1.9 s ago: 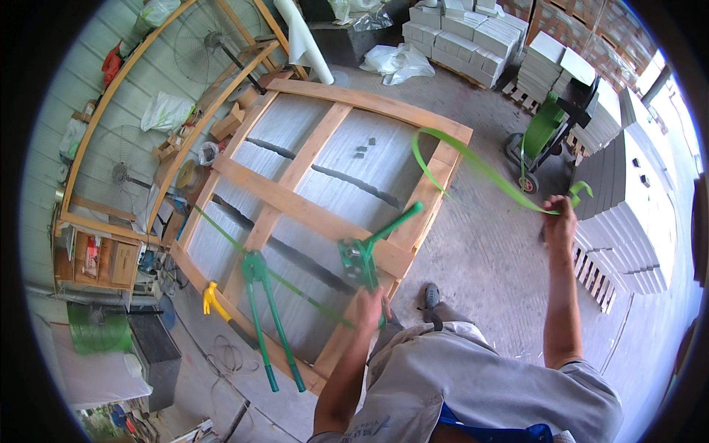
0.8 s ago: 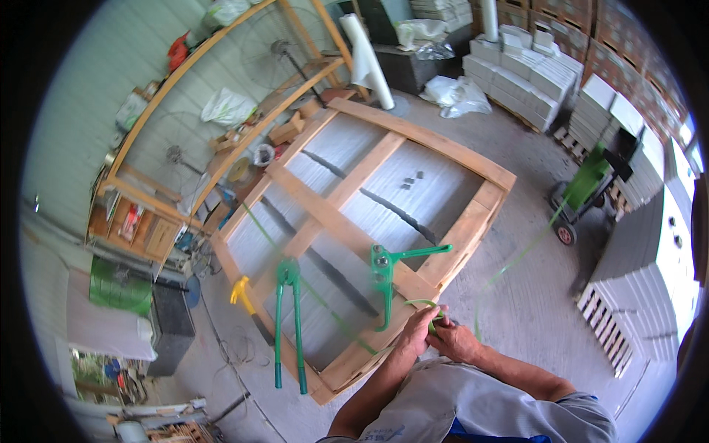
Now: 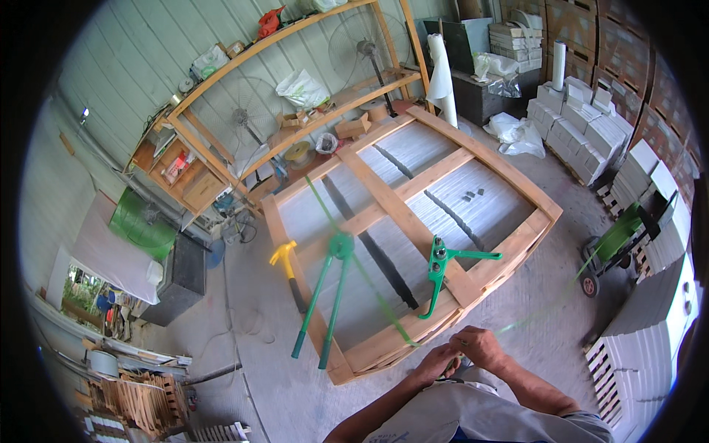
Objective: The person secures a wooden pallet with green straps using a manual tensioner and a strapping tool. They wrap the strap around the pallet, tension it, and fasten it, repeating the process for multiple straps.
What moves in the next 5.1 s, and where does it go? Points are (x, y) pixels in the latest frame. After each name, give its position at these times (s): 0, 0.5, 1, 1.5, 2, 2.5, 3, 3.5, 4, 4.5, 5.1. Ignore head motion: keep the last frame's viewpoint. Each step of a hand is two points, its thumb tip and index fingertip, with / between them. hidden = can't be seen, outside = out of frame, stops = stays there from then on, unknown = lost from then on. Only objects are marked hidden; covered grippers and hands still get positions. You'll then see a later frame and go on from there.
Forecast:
long green plastic strap: (459, 354) (424, 403) (424, 410) (408, 436) (381, 440) outside (296, 395) (277, 420) (247, 406) (221, 399) (202, 361)
left hand: (459, 345)/(460, 359) (416, 384)/(408, 397) (410, 414)/(408, 425) (398, 434)/(396, 436) (371, 439)/(368, 440) outside (274, 384)/(288, 392) (272, 433)/outside (195, 391)/(201, 392) (196, 380)/(197, 388) (184, 342)/(189, 342)
right hand: (459, 348)/(453, 343) (421, 380)/(421, 374) (445, 397)/(436, 411) (428, 438)/outside outside outside (331, 427)/(340, 425) outside (361, 429)/(380, 433) (240, 411)/(245, 406) (217, 379)/(225, 381)

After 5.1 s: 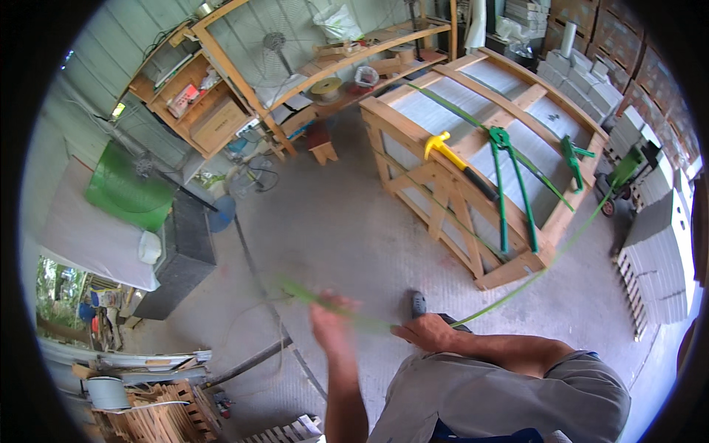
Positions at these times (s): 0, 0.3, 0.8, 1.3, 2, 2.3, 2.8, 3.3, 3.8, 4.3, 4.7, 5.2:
long green plastic strap: (363, 321) (365, 301) (355, 251) (329, 246) (347, 275) (361, 232) (343, 250) (330, 240) (299, 217) (332, 141) (292, 102) (313, 60)
left hand: (313, 302)/(328, 296) (316, 278)/(326, 283) (283, 202)/(293, 205) (313, 200)/(312, 209) (210, 193)/(218, 195) (259, 141)/(262, 148) (335, 129)/(335, 139) (316, 136)/(315, 146) (237, 125)/(240, 132) (238, 113)/(243, 120) (237, 72)/(241, 81) (291, 65)/(290, 76)
right hand: (402, 339)/(408, 338) (398, 313)/(402, 307) (498, 285)/(506, 302) (344, 266)/(352, 273) (488, 310)/(500, 323) (412, 379)/(414, 394) (286, 420)/(280, 427) (285, 421)/(285, 430) outside (616, 246)/(620, 245) (537, 146)/(540, 121) (340, 45)/(336, 53)

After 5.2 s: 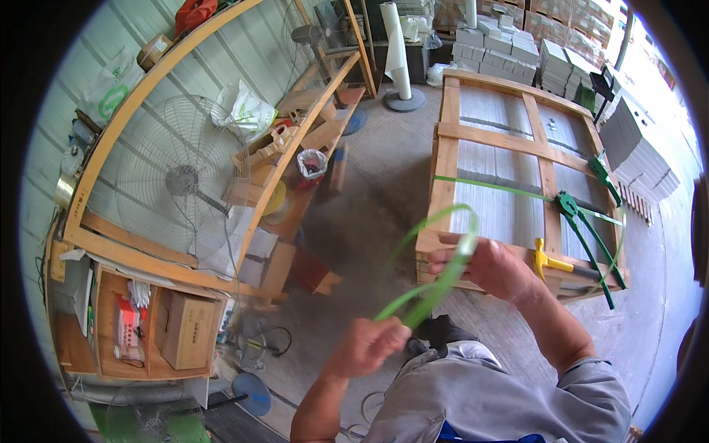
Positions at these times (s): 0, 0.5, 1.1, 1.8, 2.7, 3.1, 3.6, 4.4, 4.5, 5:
long green plastic strap: (434, 293) (428, 170) (366, 196) (389, 124) (392, 122) (395, 115) (388, 119) (395, 114) (397, 110) (389, 109)
left hand: (403, 333)/(398, 342) (352, 278)/(351, 290) (340, 198)/(339, 205) (351, 136)/(350, 144) (343, 111)/(342, 114) (333, 112)/(334, 117) (328, 103)/(328, 109) (330, 105)/(331, 110) (329, 106)/(329, 111) (314, 103)/(315, 107)
right hand: (492, 243)/(449, 244) (470, 82)/(454, 81) (378, 183)/(377, 192) (388, 121)/(387, 124) (416, 123)/(419, 131) (437, 108)/(435, 107) (433, 116)/(438, 119) (449, 117)/(454, 119) (449, 109)/(454, 113) (454, 113)/(459, 117)

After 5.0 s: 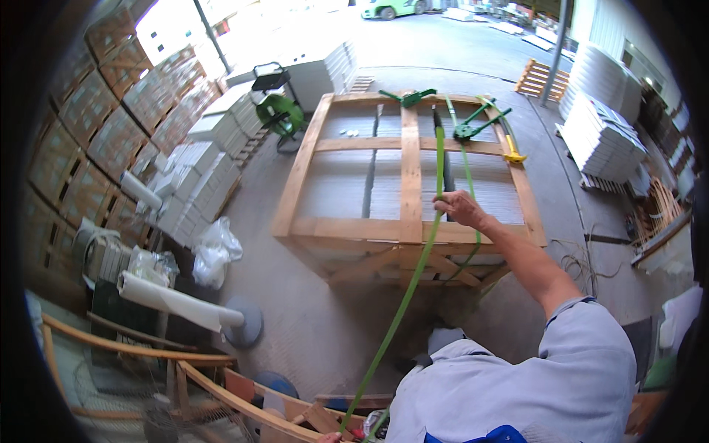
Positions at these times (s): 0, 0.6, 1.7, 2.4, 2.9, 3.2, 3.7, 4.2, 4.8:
long green plastic strap: (404, 301) (353, 305) (388, 331) (375, 306) (378, 296) (373, 318) (430, 294) (469, 287) (449, 135)
left hand: (340, 433)/(340, 432) (403, 433)/(413, 437) (396, 375)/(400, 380) (373, 320)/(371, 323) (381, 323)/(379, 322) (374, 294)/(367, 292) (393, 357)/(390, 358) (396, 357)/(395, 359) (455, 279)/(455, 280)
right hand: (439, 204)/(437, 201) (370, 233)/(369, 240) (391, 301)/(393, 302) (371, 323)/(373, 327) (383, 305)/(385, 308) (382, 337)/(380, 336) (388, 321)/(393, 321) (447, 330)/(451, 334) (516, 348)/(513, 353)

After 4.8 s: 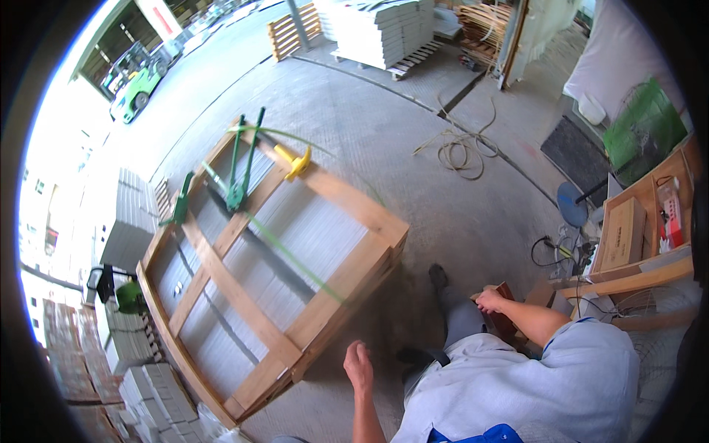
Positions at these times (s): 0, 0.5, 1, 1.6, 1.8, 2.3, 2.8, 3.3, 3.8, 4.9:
green strap tensioner: (179, 207) (179, 207) (179, 207) (179, 207) (179, 207) (179, 207) (179, 207) (179, 207) (179, 207) (164, 192)
left hand: (360, 346)/(361, 343) (373, 231)/(373, 231) (331, 176)/(338, 178) (263, 146)/(267, 148) (258, 138)/(261, 139) (233, 135)/(235, 139) (216, 147)/(219, 150) (201, 165)/(205, 166) (197, 203)/(208, 203) (177, 177)/(180, 175)
right hand: (476, 301)/(476, 305) (498, 229)/(498, 234) (446, 156)/(446, 160) (436, 131)/(439, 134) (412, 111)/(415, 113) (310, 77)/(312, 80) (315, 89)/(319, 91) (237, 100)/(241, 101) (192, 140)/(196, 141) (170, 182)/(177, 179)

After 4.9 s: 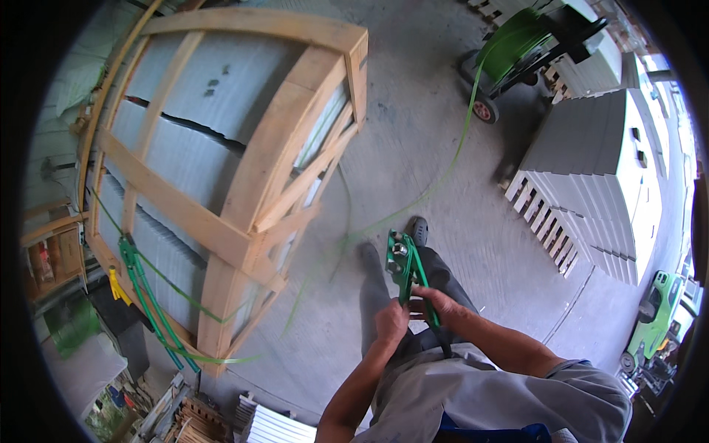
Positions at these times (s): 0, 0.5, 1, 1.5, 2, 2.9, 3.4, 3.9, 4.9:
green strap tensioner: (403, 266) (412, 226) (402, 208) (432, 243) (447, 249) (376, 173) (381, 73) (336, 41) (323, 115)
long green plastic strap: (350, 235) (350, 235) (363, 232) (363, 223) (393, 221) (409, 217) (297, 182) (281, 166) (304, 155)
left hand: (407, 301)/(400, 304) (363, 249)/(360, 255) (355, 237)/(353, 239) (376, 243)/(371, 235) (418, 260)/(419, 259) (387, 258)/(380, 250) (345, 185)/(349, 182) (324, 178)/(336, 178) (334, 193)/(349, 201)
right hand: (415, 290)/(404, 296) (425, 250)/(422, 258) (416, 241)/(414, 249) (435, 266)/(434, 273) (449, 261)/(445, 270) (404, 207)/(403, 207) (416, 101)/(414, 107) (373, 58)/(371, 66) (348, 121)/(363, 127)

